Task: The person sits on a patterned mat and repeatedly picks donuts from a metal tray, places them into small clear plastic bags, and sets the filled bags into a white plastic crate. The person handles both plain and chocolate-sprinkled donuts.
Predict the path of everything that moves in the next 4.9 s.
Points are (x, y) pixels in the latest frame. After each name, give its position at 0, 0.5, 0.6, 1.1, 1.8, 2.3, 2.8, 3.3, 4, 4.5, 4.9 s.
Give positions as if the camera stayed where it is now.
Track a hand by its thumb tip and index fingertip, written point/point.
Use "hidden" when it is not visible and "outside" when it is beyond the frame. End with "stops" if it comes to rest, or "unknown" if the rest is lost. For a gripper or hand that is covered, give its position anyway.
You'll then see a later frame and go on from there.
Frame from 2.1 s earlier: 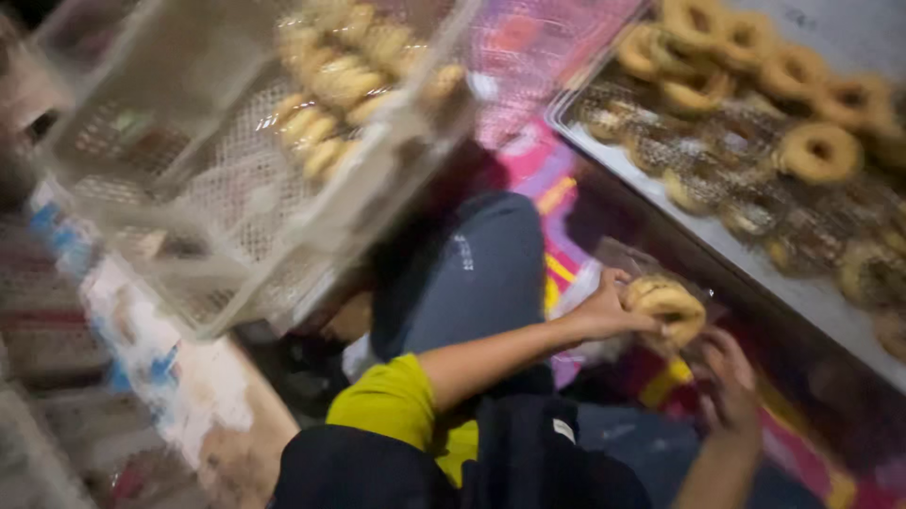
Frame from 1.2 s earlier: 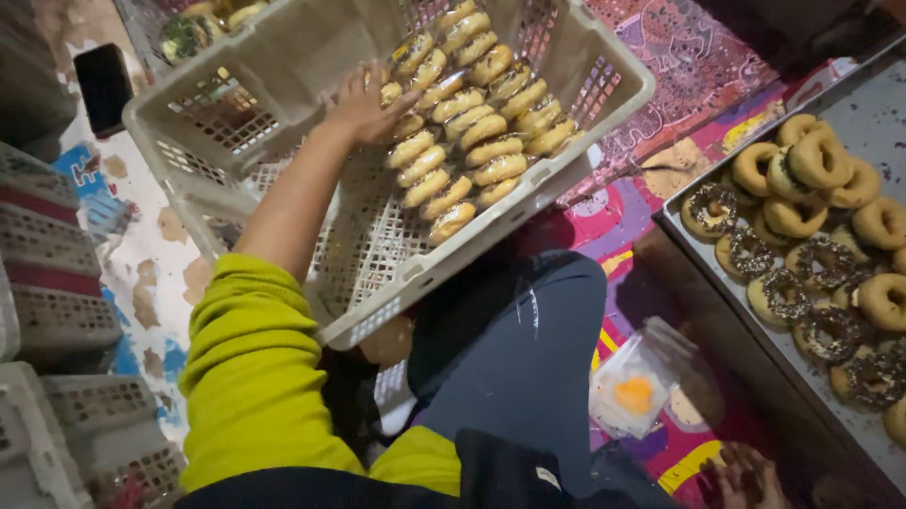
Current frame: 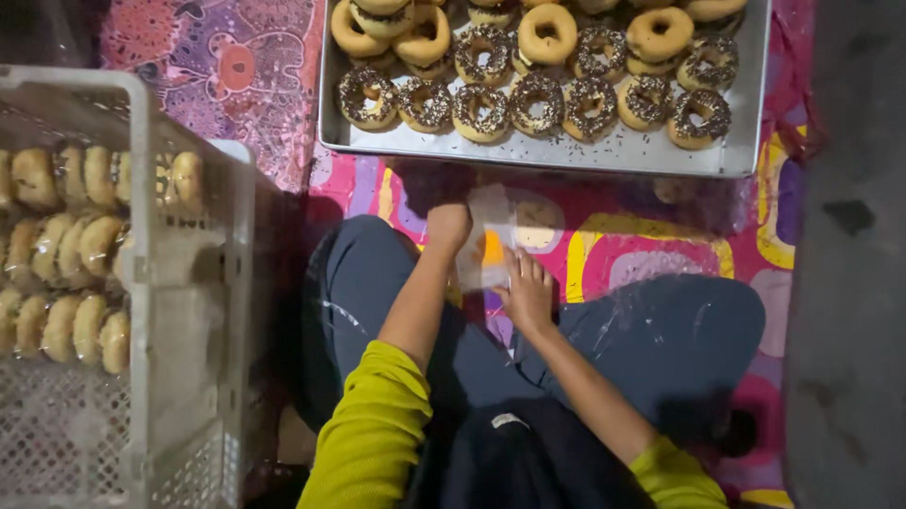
chocolate-sprinkled donut: outside outside outside outside outside outside (511, 279) (553, 270) (579, 410) (511, 416) (401, 306)
clear plastic bag: hidden hidden hidden hidden (439, 229) (357, 220) (483, 228) (562, 287) (599, 426) (512, 430) (399, 309)
left hand: (463, 206)/(469, 194) (470, 235)/(443, 215) (477, 241)/(453, 219) (479, 267)/(461, 218) (412, 219)/(439, 215) (346, 206)/(373, 189) (488, 217)/(501, 201) (563, 277)/(557, 247) (569, 389)/(578, 373) (455, 327)/(512, 315) (387, 327)/(382, 325)
right hand: (496, 294)/(507, 251) (517, 238)/(526, 229) (512, 227)/(521, 220) (522, 216)/(530, 210) (458, 296)/(437, 267) (392, 5)/outside (546, 274)/(518, 255) (591, 312)/(627, 266) (644, 350)/(661, 336) (515, 373)/(510, 357) (445, 295)/(441, 293)

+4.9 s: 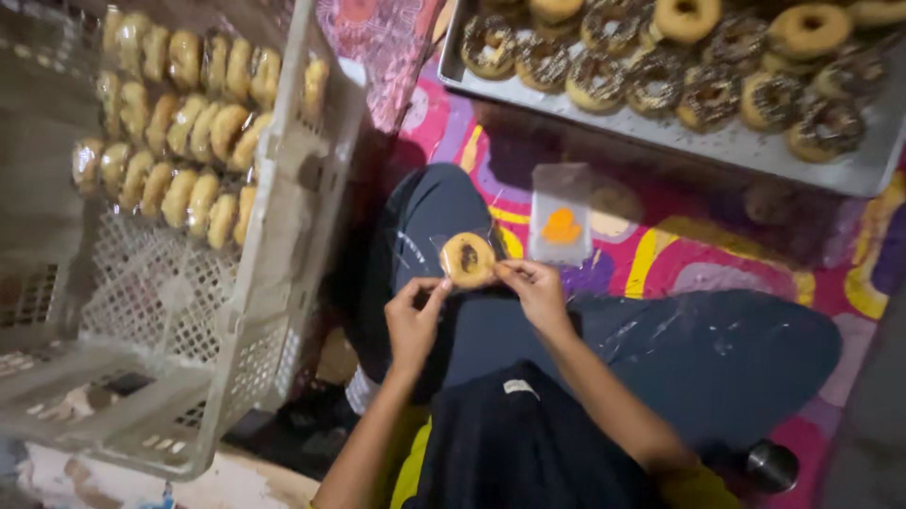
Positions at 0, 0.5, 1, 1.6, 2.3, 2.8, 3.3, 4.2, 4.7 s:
chocolate-sprinkled donut: (469, 260) (607, 215) (621, 213) (621, 213) (621, 213) (621, 213) (621, 213) (621, 213) hidden
clear plastic bag: (469, 260) (607, 214) (621, 213) (621, 213) (621, 213) (621, 213) (621, 213) (621, 213) hidden
chocolate-sprinkled donut: outside outside outside outside (587, 208) (625, 264) (627, 369) (458, 278) (589, 225)
clear plastic bag: hidden hidden hidden (435, 157) (555, 165) (634, 269) (655, 373) (457, 279) (589, 224)
left hand: (448, 280)/(443, 279) (531, 254)/(513, 215) (533, 241)/(521, 191) (403, 153)/(434, 140) (546, 175)/(570, 166) (606, 241)/(603, 221) (620, 339)/(631, 329) (443, 293)/(438, 292) (514, 289)/(510, 260)
right hand: (503, 264)/(499, 262) (604, 218)/(615, 212) (526, 214)/(534, 216) (487, 18)/outside (569, 233)/(678, 156) (645, 267)/(649, 246) (688, 324)/(705, 311) (495, 287)/(493, 283) (600, 238)/(607, 226)

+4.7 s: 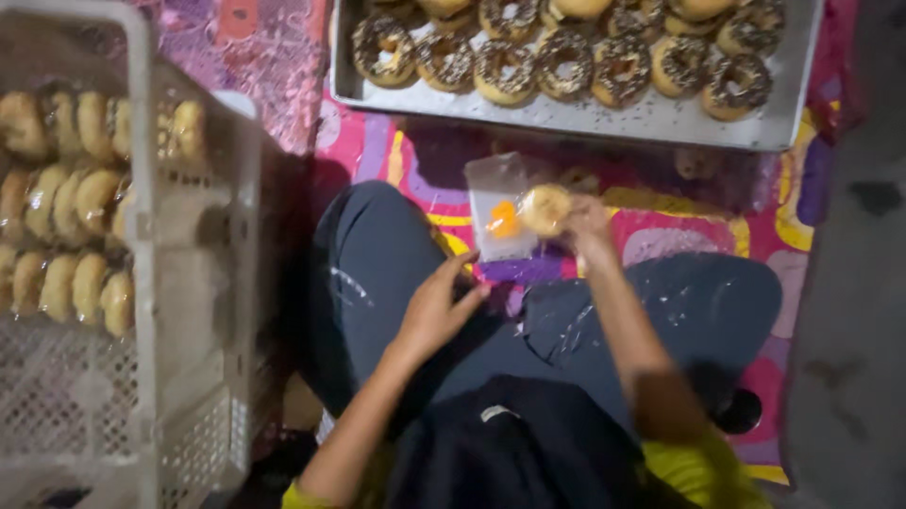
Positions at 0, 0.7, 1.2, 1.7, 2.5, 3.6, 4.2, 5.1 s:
chocolate-sprinkled donut: (545, 209) (593, 180) (593, 180) (593, 180) (593, 180) (593, 180) (593, 180) hidden
clear plastic bag: (545, 209) (593, 180) (593, 180) (593, 180) (593, 180) (593, 180) (593, 180) hidden
chocolate-sprinkled donut: outside outside outside (581, 213) (579, 257) (560, 355) (422, 311) (556, 189)
clear plastic bag: hidden hidden (450, 203) (493, 188) (574, 246) (559, 352) (423, 310) (556, 188)
left hand: (477, 290)/(469, 259) (492, 211)/(461, 174) (425, 173)/(450, 165) (460, 148)/(496, 141) (583, 247)/(578, 222) (560, 311)/(582, 315) (406, 338)/(403, 339) (575, 211)/(529, 173)
right hand: (558, 219)/(563, 205) (495, 202)/(487, 193) (599, 27)/outside (627, 202)/(597, 183) (613, 281)/(643, 243) (560, 352)/(550, 321) (457, 309)/(455, 308) (581, 212)/(580, 188)

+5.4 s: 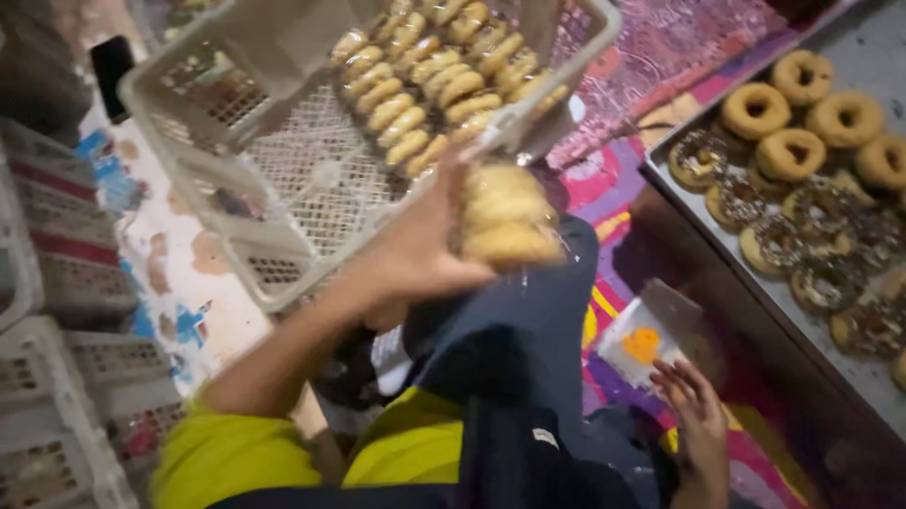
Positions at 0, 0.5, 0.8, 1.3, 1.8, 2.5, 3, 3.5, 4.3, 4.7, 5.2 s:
chocolate-sprinkled donut: (507, 219) (376, 184) (385, 186) (374, 191) stops
clear plastic bag: (507, 219) (376, 184) (385, 186) (374, 191) stops
chocolate-sprinkled donut: outside outside outside outside outside outside (724, 392) (717, 415) (641, 464) (601, 490) (585, 335)
clear plastic bag: hidden hidden hidden hidden hidden (641, 298) (699, 299) (729, 379) (679, 492) (610, 492) (584, 335)
left hand: (498, 277)/(474, 152) (380, 210)/(356, 128) (396, 187)/(368, 139) (644, 315)/(652, 285) (613, 341)/(633, 294) (632, 270)/(653, 282) (687, 260)/(722, 266) (762, 393)/(776, 381) (684, 466)/(690, 463) (656, 485)/(656, 495) (560, 326)/(563, 326)
right hand: (674, 391)/(677, 364) (685, 399)/(685, 379) (684, 409)/(682, 391) (688, 383)/(699, 367) (622, 319)/(622, 323) outside (765, 417)/(741, 381) (730, 449)/(727, 409) (710, 485)/(730, 476) (634, 508)/(683, 462) (617, 358)/(607, 350)

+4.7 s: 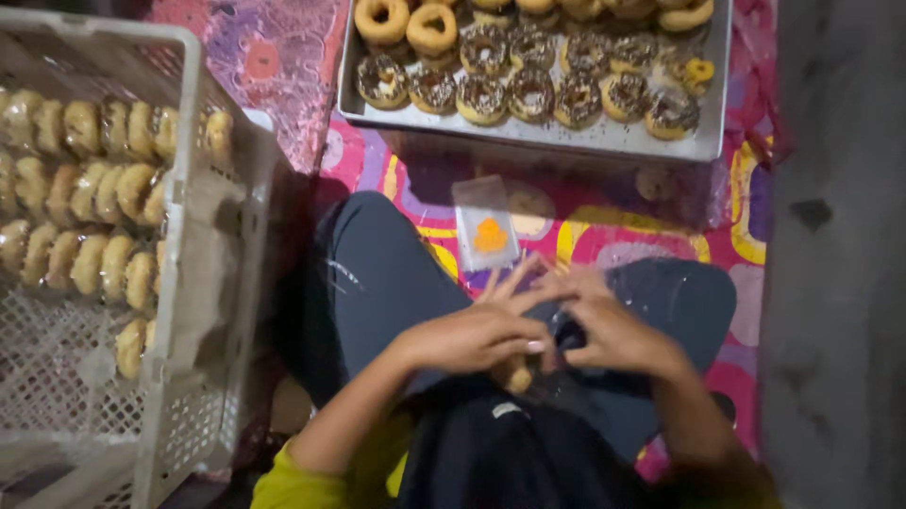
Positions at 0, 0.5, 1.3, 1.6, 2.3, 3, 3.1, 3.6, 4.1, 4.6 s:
chocolate-sprinkled donut: (518, 370) (421, 277) (538, 217) (547, 201) stops
clear plastic bag: (527, 365) (424, 278) (538, 218) (547, 201) stops
clear plastic bag: (687, 76) (687, 76) (687, 76) (687, 76) (595, 278) (532, 250) (523, 251) (465, 223) (380, 225) (465, 204)
chocolate-sprinkled donut: (381, 17) (381, 17) (381, 17) (381, 17) (381, 17) (381, 17) (381, 17) (381, 17) (389, 16) (491, 249)
left hand: (533, 335)/(542, 339) (397, 291)/(401, 287) (446, 297)/(441, 274) (427, 289)/(426, 271) (575, 200)/(566, 159) (519, 220)/(522, 222) (518, 224)/(519, 227) (452, 196)/(421, 176) (338, 197)/(364, 185) (417, 164)/(443, 156)
right hand: (561, 351)/(558, 292) (462, 269)/(454, 270) (547, 221)/(560, 228) (670, 111)/(701, 91) (600, 252)/(595, 224) (554, 257)/(569, 235) (534, 269)/(545, 243) (488, 253)/(476, 230) (397, 36)/(403, 21) (524, 234)/(496, 223)

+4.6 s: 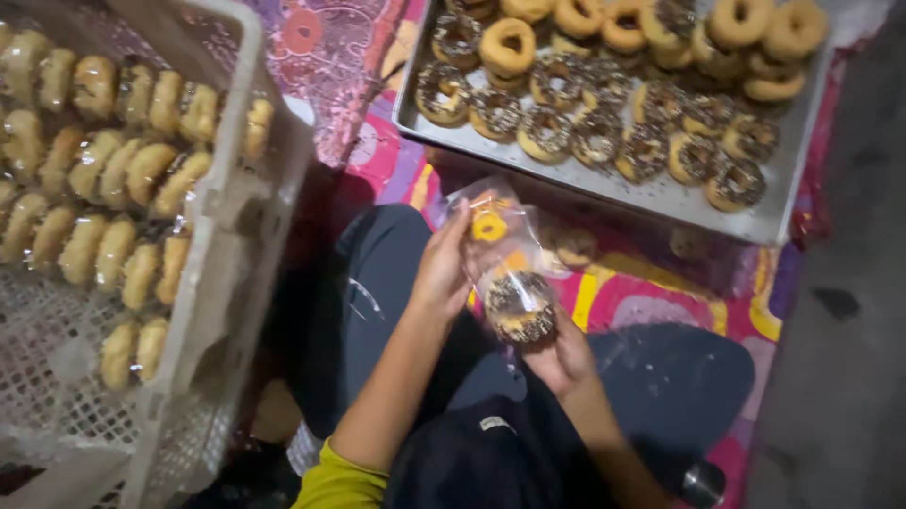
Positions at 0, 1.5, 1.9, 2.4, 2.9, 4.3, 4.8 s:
clear plastic bag: (498, 247) (573, 397) (536, 421) (501, 358) (454, 333) (586, 249) (586, 249)
chocolate-sprinkled donut: (520, 307) (566, 429) (544, 444) (504, 371) (455, 334) (586, 249) (586, 249)
chocolate-sprinkled donut: (735, 185) (735, 185) (735, 185) (735, 185) (735, 185) (735, 185) (666, 303)
clear plastic bag: hidden hidden hidden hidden hidden (499, 264) (533, 257)
left hand: (462, 206)/(490, 199) (570, 395)/(575, 379) (558, 415)/(563, 410) (480, 330)/(488, 326) (438, 351)/(431, 336) (490, 242)/(509, 244) (517, 237)/(546, 235)
right hand: (558, 300)/(528, 276) (633, 412)/(643, 398) (618, 409)/(627, 346) (526, 331)/(514, 325) (482, 329)/(484, 313) (708, 224)/(766, 182) (653, 336)/(770, 275)

